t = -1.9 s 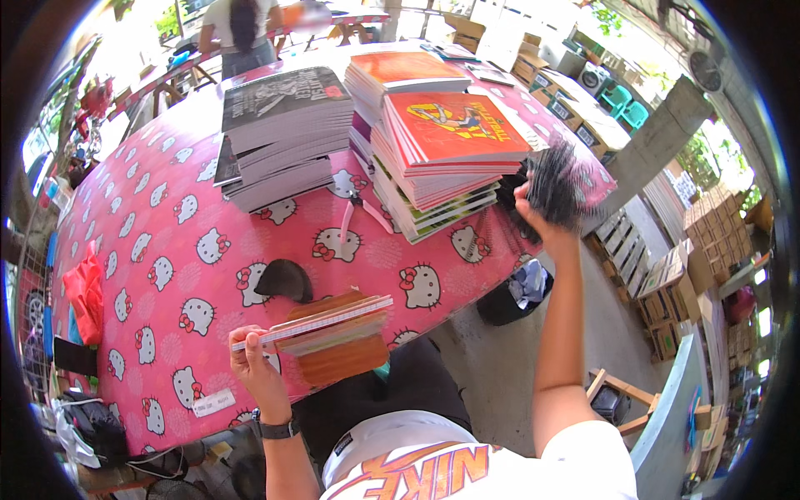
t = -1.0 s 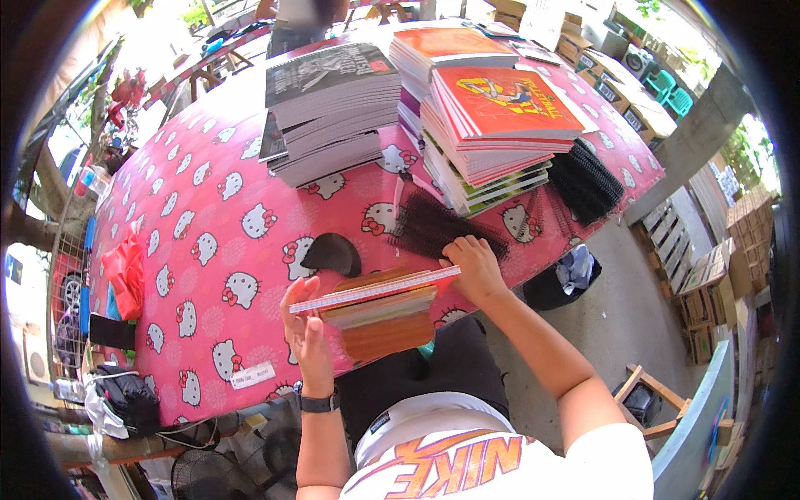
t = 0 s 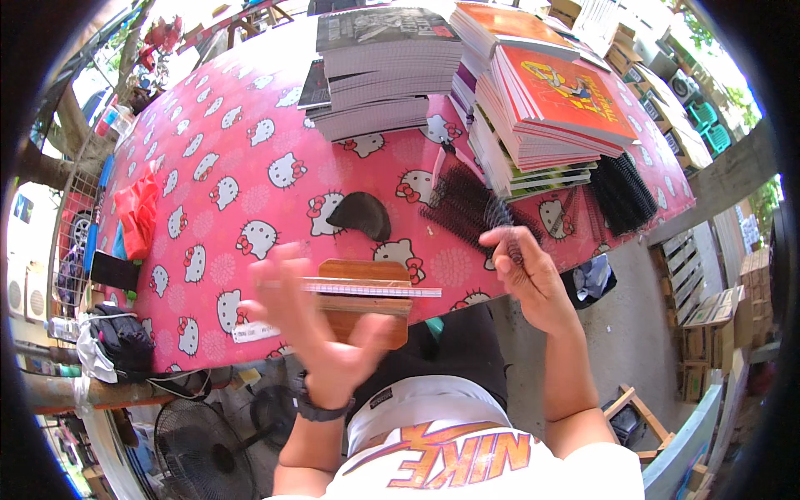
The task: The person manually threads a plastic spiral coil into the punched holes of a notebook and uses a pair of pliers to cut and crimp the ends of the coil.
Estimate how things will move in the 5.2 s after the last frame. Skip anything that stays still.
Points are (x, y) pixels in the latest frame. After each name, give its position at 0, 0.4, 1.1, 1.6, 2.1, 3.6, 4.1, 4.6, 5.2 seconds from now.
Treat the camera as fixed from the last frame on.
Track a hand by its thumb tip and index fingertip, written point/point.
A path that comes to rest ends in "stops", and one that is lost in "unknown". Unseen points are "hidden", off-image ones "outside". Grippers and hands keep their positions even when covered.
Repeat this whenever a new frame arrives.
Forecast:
orange volleyball notebook: (356, 290) (348, 282) (346, 287) (344, 287) (349, 299) (331, 280) (344, 281) (336, 280) (334, 274)
black spiral coil: (506, 231) (474, 276) (459, 294) (459, 296) (452, 308) hidden (484, 307) (483, 291) (493, 297)
curved black rubber pad: (361, 214) (361, 214) (361, 214) (361, 214) (361, 214) (350, 212) (472, 256) (454, 253) (465, 260)
left hand: (377, 303)/(298, 249) (441, 291)/(429, 279) (425, 303)/(423, 295) (422, 307)/(427, 301) (415, 325)/(424, 319) (442, 293)/(436, 282) (434, 289)/(436, 266) (441, 293)/(431, 281) (420, 283)/(417, 265)
right hand: (495, 265)/(487, 237) (470, 293)/(456, 271) (468, 299)/(448, 286) (473, 294)/(446, 285) (461, 311)/(445, 304) (368, 248)/(339, 213) (481, 282)/(454, 239) (493, 248)/(438, 241) (506, 264)/(446, 247)

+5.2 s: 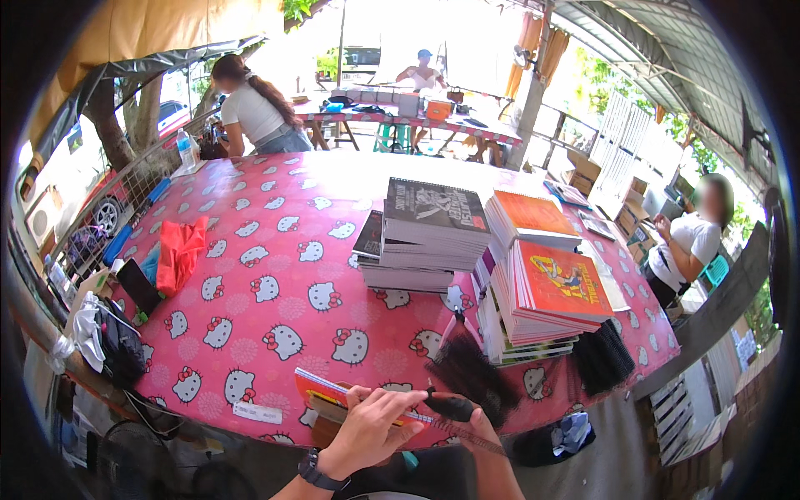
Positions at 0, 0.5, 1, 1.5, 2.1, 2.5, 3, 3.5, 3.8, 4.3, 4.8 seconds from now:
orange volleyball notebook: (350, 394) (347, 396) (357, 401) (348, 403) (348, 403) (390, 398) (386, 421) (401, 409) (408, 411) (406, 411) (401, 410)
black spiral coil: (468, 434) (463, 431) (477, 450) (458, 445) (452, 433) (460, 419) (427, 456) (446, 440) (452, 445) (437, 425) (426, 417)
curved black rubber pad: (451, 406) (448, 409) (462, 417) (436, 419) (411, 401) (447, 396) (416, 399) (419, 388) (433, 398) (426, 380) (391, 374)
wooden notebook stand: (331, 417) (331, 417) (331, 417) (331, 417) (357, 429) (378, 421) (373, 434) (389, 428) (393, 426) (385, 428) (383, 428)
left hand: (414, 416)/(415, 403) (421, 425)/(417, 418) (405, 427)/(405, 410) (402, 425)/(388, 412) (357, 410)/(288, 373) (376, 390)/(331, 352) (358, 391)/(346, 360) (357, 383)/(335, 351) (365, 384)/(347, 347) (369, 382)/(358, 349) (368, 380)/(357, 348)
right hand: (482, 413)/(437, 396) (480, 416)/(433, 397) (480, 426)/(438, 406) (448, 423)/(418, 410) (413, 418)/(405, 397) (447, 408)/(436, 384) (421, 393)/(417, 383) (425, 404)/(419, 384) (445, 414)/(437, 394) (433, 395)/(421, 378) (407, 382)/(402, 366)

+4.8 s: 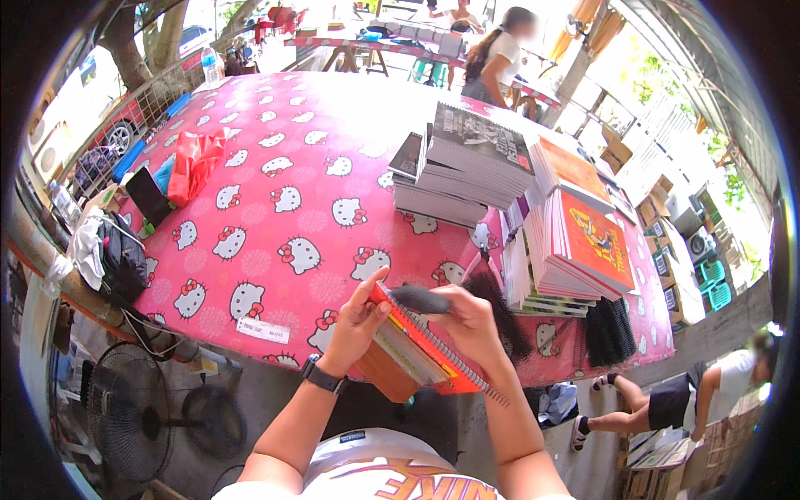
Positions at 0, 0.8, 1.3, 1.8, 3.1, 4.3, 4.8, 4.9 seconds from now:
orange volleyball notebook: (425, 340) (439, 331) (441, 370) (336, 255) (216, 281) stops
orange volleyball notebook: (596, 240) (596, 240) (596, 240) (596, 240) (515, 285) (397, 319) (413, 325) (413, 325)
black spiral coil: (446, 351) (459, 314) hidden hidden hidden hidden (242, 288) (242, 288)
curved black rubber pad: (420, 299) (441, 297) stops
left hand: (390, 304)/(383, 268) (442, 316)/(443, 296) (459, 328)/(454, 323) (265, 247)/(258, 229) (386, 300)/(411, 288) (339, 299)/(342, 275) (351, 276)/(345, 258) (409, 317)/(382, 268)
right hand: (433, 311)/(431, 293) (437, 326)/(458, 299) (460, 321)/(479, 319) (546, 311)/(563, 267) (494, 352)/(490, 328) (431, 373)/(448, 333) (485, 323)/(491, 315) (497, 322)/(502, 312)

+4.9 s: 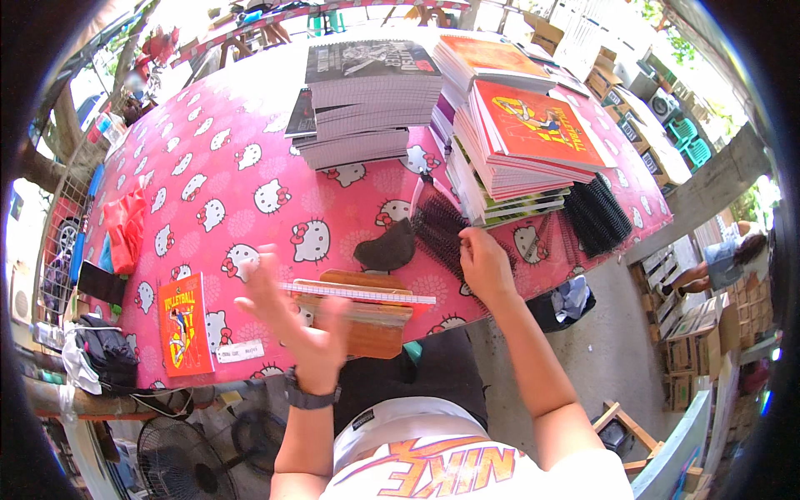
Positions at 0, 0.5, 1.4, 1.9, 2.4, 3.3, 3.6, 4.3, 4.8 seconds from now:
orange volleyball notebook: (359, 294) (339, 287) (335, 291) (338, 285) (333, 288) (328, 284) (334, 287) (353, 290) (338, 291)
black spiral coil: (465, 244) (456, 288) (459, 310) (474, 315) (457, 310) (474, 314) (460, 299) (487, 321) (476, 321)
curved black rubber pad: (386, 249) (386, 249) (386, 249) (386, 249) (425, 237) (465, 277) (464, 297) (462, 288) (418, 304)
left hand: (345, 290)/(297, 251) (437, 305)/(424, 285) (412, 313)/(417, 304) (438, 314)/(431, 302) (416, 299)/(424, 278) (431, 297)/(421, 292) (418, 288)/(417, 281) (393, 302)/(377, 289) (395, 308)/(376, 283)
right hand: (463, 247)/(464, 234) (456, 302)/(441, 282) (447, 318)/(433, 305) (424, 250)/(426, 220) (449, 234)/(444, 211) (496, 269)/(445, 273) (510, 281)/(458, 278) (523, 274)/(444, 274) (441, 300)/(419, 275)

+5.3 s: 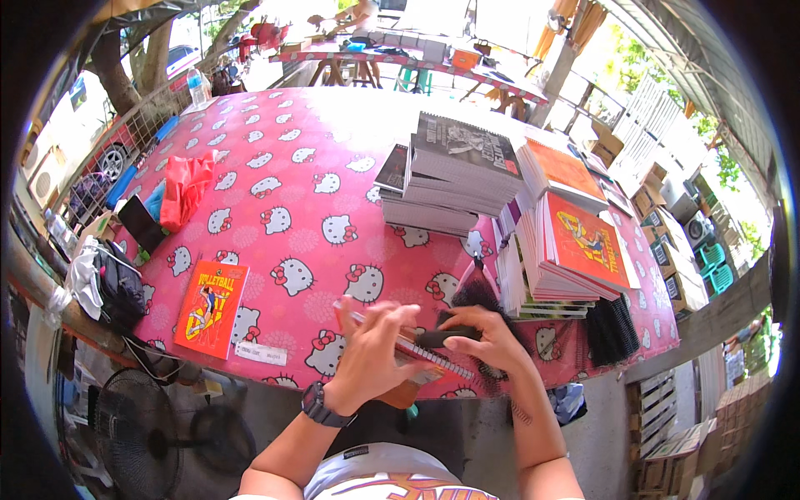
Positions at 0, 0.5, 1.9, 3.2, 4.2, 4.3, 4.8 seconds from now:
orange volleyball notebook: (402, 344) (407, 340) (409, 344) (437, 381) (177, 312) (202, 306) (203, 308)
black spiral coil: (485, 381) (472, 371) (409, 346) (436, 407) (212, 309) (228, 303) (237, 305)
curved black rubber pad: (446, 337) (431, 322) (438, 307) hidden (409, 305) stops
wooden notebook stand: (402, 379) (385, 371) (392, 374) stops
left hand: (422, 355)/(409, 303) (362, 318)/(349, 286) (367, 311)/(360, 283) (439, 331)/(439, 317) (199, 224)/(196, 233) (217, 250)/(206, 238) (227, 282)/(208, 274)
right hand: (456, 348)/(450, 329) (441, 337)/(430, 321) (444, 330)/(441, 308) (451, 331)/(461, 312) (527, 342)/(522, 322) (503, 352)/(501, 338) (535, 315)/(541, 302)

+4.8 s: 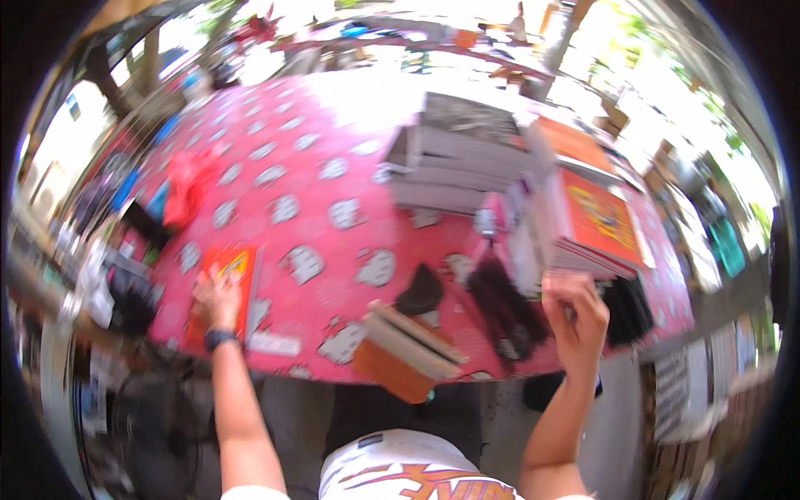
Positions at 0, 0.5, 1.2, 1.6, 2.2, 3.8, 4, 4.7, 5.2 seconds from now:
orange volleyball notebook: (601, 219) (589, 254) (429, 267) (405, 285) (414, 330) (428, 339) stops
left hand: (247, 270)/(228, 263) (373, 299)/(399, 283) (339, 280)/(343, 220) (326, 286)/(338, 242) (315, 245)/(330, 241) (394, 440)/(402, 435) (414, 445)/(423, 440) (373, 436)/(382, 434) (388, 435)/(397, 435)
right hand: (560, 297)/(566, 283) (573, 299)/(571, 288) (466, 316)/(469, 280) (457, 344)/(460, 323) (496, 409)/(500, 391) (455, 491)/(459, 489) (456, 490)/(460, 487) (428, 460)/(427, 456) (511, 438)/(511, 434)

